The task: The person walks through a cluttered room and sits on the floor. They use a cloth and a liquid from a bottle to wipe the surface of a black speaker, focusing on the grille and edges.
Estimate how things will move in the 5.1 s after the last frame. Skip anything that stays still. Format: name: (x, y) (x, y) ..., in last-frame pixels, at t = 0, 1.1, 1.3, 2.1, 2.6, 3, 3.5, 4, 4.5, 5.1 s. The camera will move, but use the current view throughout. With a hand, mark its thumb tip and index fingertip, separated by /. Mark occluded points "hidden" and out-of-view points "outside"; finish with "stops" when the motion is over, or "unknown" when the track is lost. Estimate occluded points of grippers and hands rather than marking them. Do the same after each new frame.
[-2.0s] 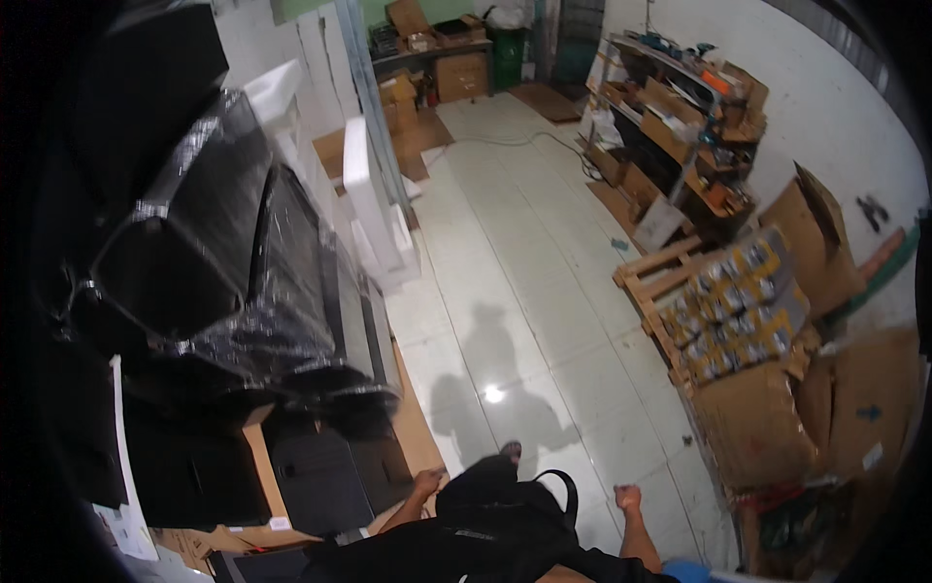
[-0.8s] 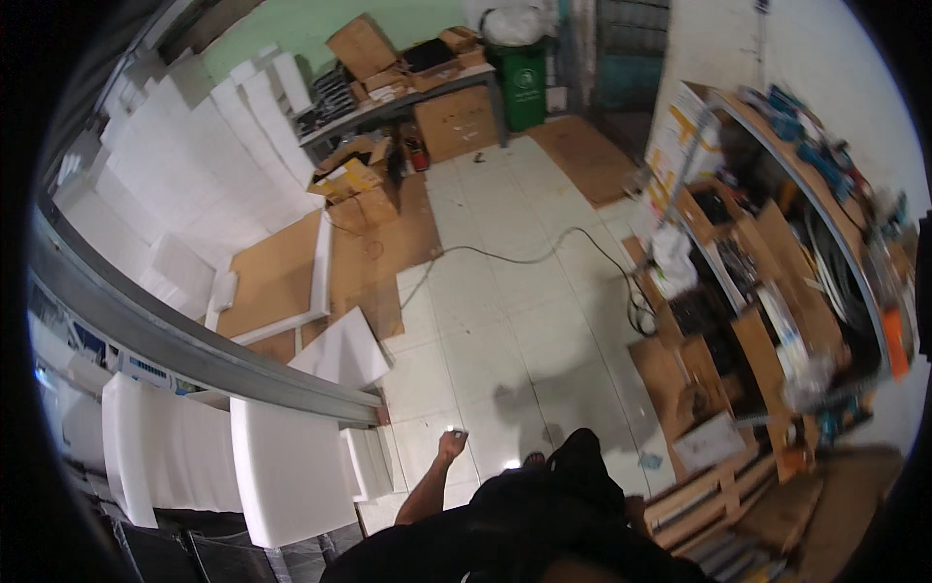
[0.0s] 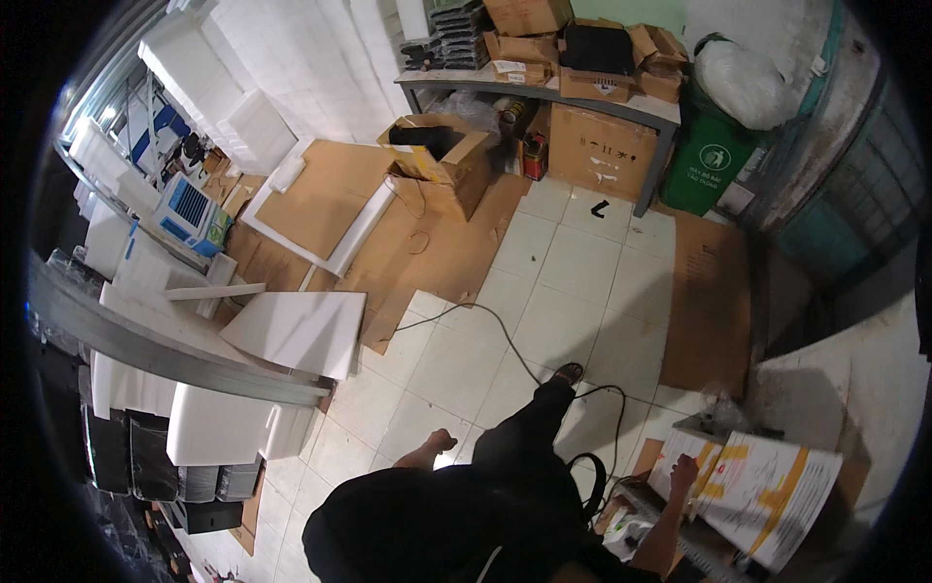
small plastic bottle of yellow liquid with nozzle: hidden hidden hidden hidden hidden hidden hidden hidden (855, 229) (778, 194)
left hand: (469, 437)/(457, 441) (738, 248)/(732, 249) (796, 199)/(795, 201) (831, 279)/(826, 277) (860, 311)/(856, 311) (836, 327)/(830, 325) (844, 365)/(837, 366) (838, 365)/(831, 368) (827, 310)/(822, 317) (807, 326)/(804, 336)
right hand: (680, 467)/(680, 471) (792, 374)/(790, 382) (796, 354)/(791, 362) (824, 391)/(819, 399) (861, 450)/(855, 461) unknown

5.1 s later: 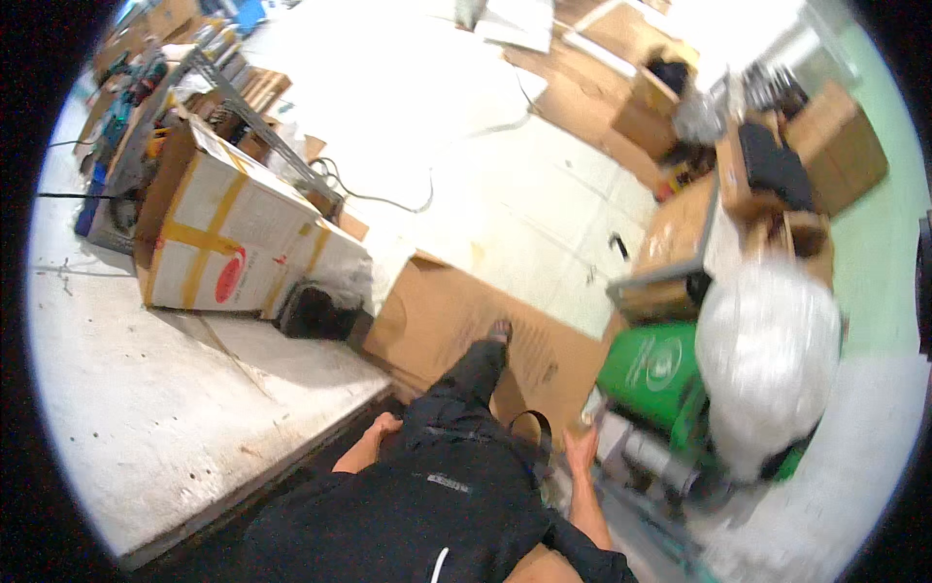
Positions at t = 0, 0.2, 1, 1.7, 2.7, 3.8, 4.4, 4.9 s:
small plastic bottle of yellow liquid with nozzle: (594, 420) (605, 409) (534, 61) (465, 42) outside outside outside outside
left hand: (404, 419)/(397, 416) (431, 291)/(427, 291) (407, 205)/(405, 219) (328, 49)/(326, 56) (285, 11)/(286, 15) outside outside outside
right hand: (563, 431)/(591, 420) (588, 414)/(611, 412) (525, 64)/(534, 53) (458, 44)/(466, 43) outside outside outside outside

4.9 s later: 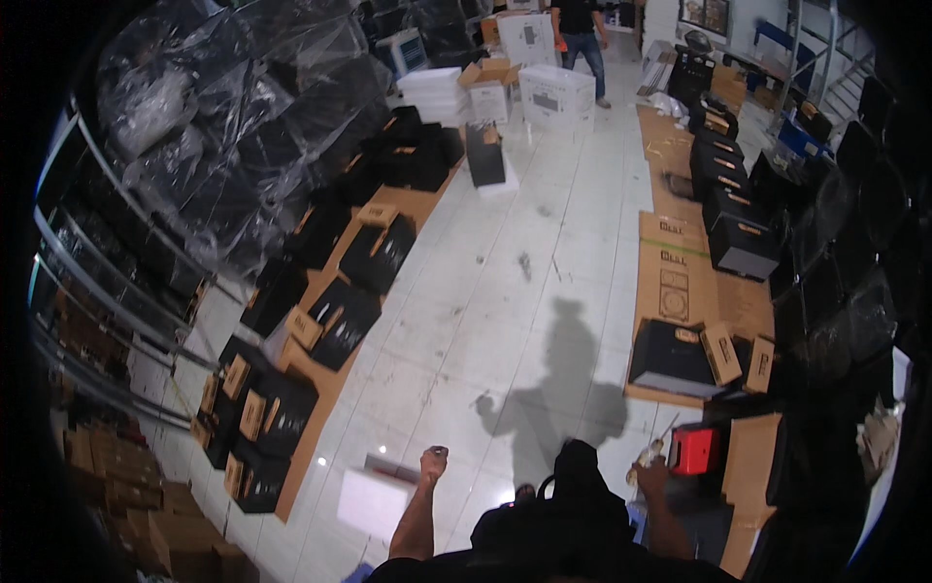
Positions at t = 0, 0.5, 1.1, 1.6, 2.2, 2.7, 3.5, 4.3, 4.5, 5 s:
small plastic bottle of yellow liquid with nozzle: (645, 461) (636, 300) (593, 184) (548, 135) (528, 161) (538, 187) stops
white foam sheet: (498, 184) (498, 184) (498, 184) (498, 184) (498, 184) (498, 184) (510, 177) (482, 164) stops
left hand: (446, 451)/(444, 451) (493, 375)/(488, 379) (483, 191)/(481, 196) (474, 156)/(469, 160) (469, 157)/(465, 153) (472, 150)/(466, 145) (481, 167)/(476, 161) (487, 163)/(485, 157) (479, 132)/(478, 127) (474, 117)/(474, 116)
right hand: (631, 468)/(654, 459) (632, 323)/(653, 316) (593, 205)/(607, 199) (551, 155)/(562, 151) (529, 181)/(541, 181) (539, 203)/(550, 205) (499, 201)/(513, 200) (520, 207)/(527, 207) (513, 208)/(517, 213) (513, 205)/(516, 209)

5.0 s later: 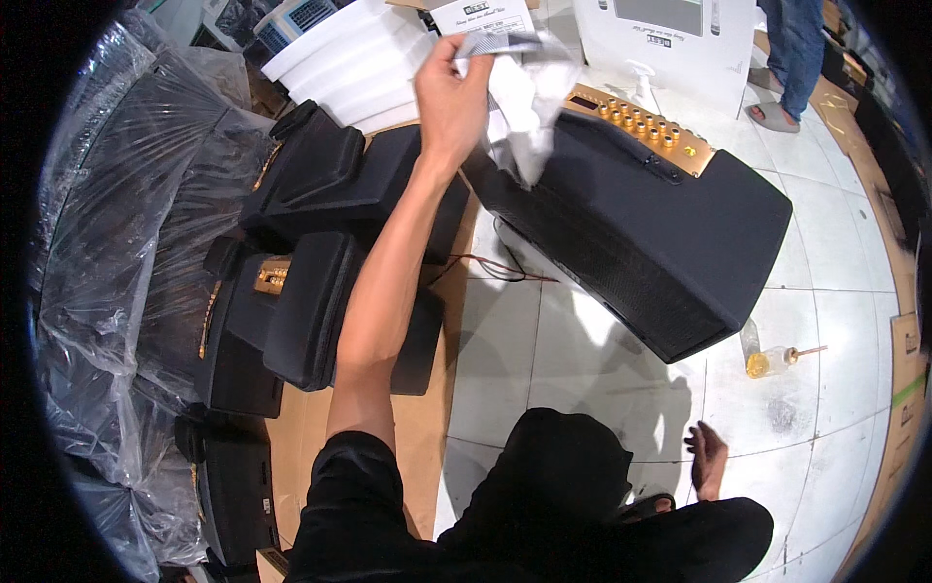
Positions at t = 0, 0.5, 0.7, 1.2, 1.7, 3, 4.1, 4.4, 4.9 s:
small plastic bottle of yellow liquid with nozzle: (770, 361) (770, 361) (770, 361) (770, 361) (770, 361) (768, 355) (749, 492) (753, 494) (746, 487)
black and white checkered cloth: (520, 95) (674, 388) (675, 402) (676, 420) (695, 426) (702, 416) (699, 405) stops
left hand: (490, 54)/(485, 45) (684, 368)/(676, 358) (703, 361)/(695, 358) (703, 408)/(703, 408) (684, 411)/(688, 403) (687, 396)/(689, 394) (696, 405)/(707, 397) stops
right hand: (697, 429)/(696, 423) (697, 399)/(730, 352) (749, 396)/(749, 389) (684, 452)/(712, 404) (725, 425)/(720, 423) (760, 357)/(784, 355) (743, 516)/(774, 478) (750, 521)/(778, 479) (740, 513)/(770, 476)

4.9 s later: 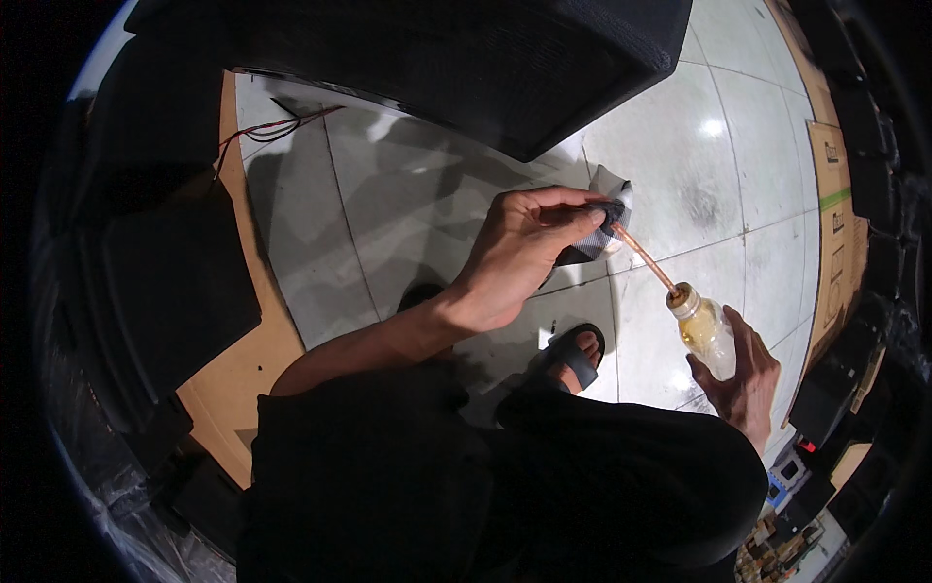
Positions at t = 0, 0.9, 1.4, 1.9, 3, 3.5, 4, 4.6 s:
small plastic bottle of yellow liquid with nozzle: (702, 329) (692, 207) stops
black and white checkered cloth: (600, 222) (588, 224) (562, 242) (626, 168) (683, 31) (618, 137) (547, 159) (540, 171)
black speaker with gold control panel: (437, 55) (437, 55) (437, 55) outside outside (421, 2) (394, 23) (393, 23)
left hand: (596, 219)/(609, 205) (593, 221)/(596, 204) (546, 210)/(548, 182) (125, 66)/(135, 85) (114, 61)/(123, 98) unknown
right hand: (698, 356)/(728, 309) (677, 231)/(692, 234) (590, 242)/(584, 238) (608, 172)/(619, 155) (691, 32)/(705, 8) (598, 178)/(591, 180) (519, 162)/(520, 156) (538, 168)/(533, 165)

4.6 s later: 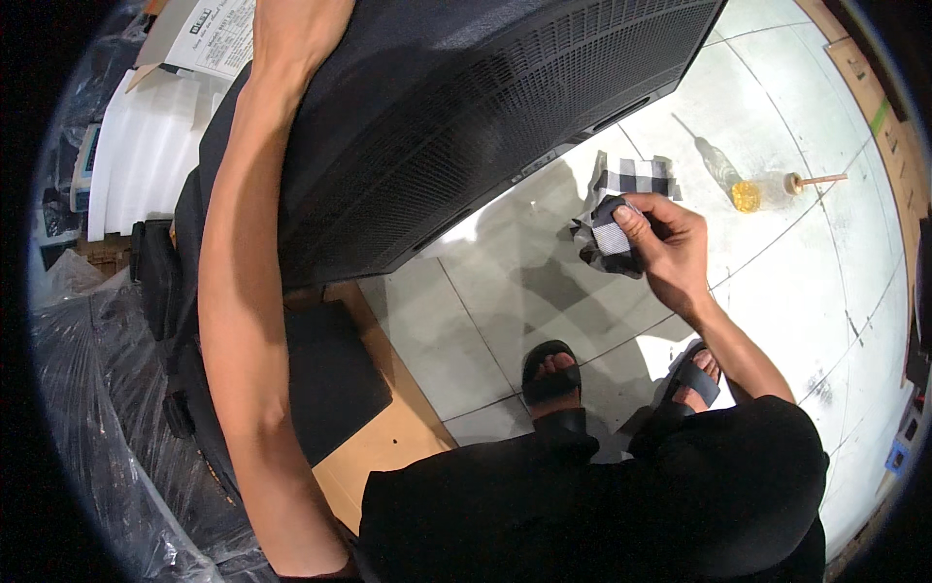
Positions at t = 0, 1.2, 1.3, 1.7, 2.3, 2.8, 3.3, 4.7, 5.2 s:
black and white checkered cloth: (619, 216) (573, 138) (604, 128) (612, 156) (606, 166) (611, 165) (612, 168) (623, 158) (599, 152)
black speaker with gold control panel: (444, 117) (450, 103) (448, 109) (453, 102) (462, 90) (459, 89) (457, 86) (450, 83) (478, 59)
right hand: (616, 214)/(612, 211) (597, 88)/(606, 87) (624, 94)/(636, 95) (530, 122)/(536, 88) (523, 159)/(520, 98) (523, 161)/(534, 101) (518, 157)/(539, 95) (529, 144)/(540, 96) (564, 107)/(574, 97)

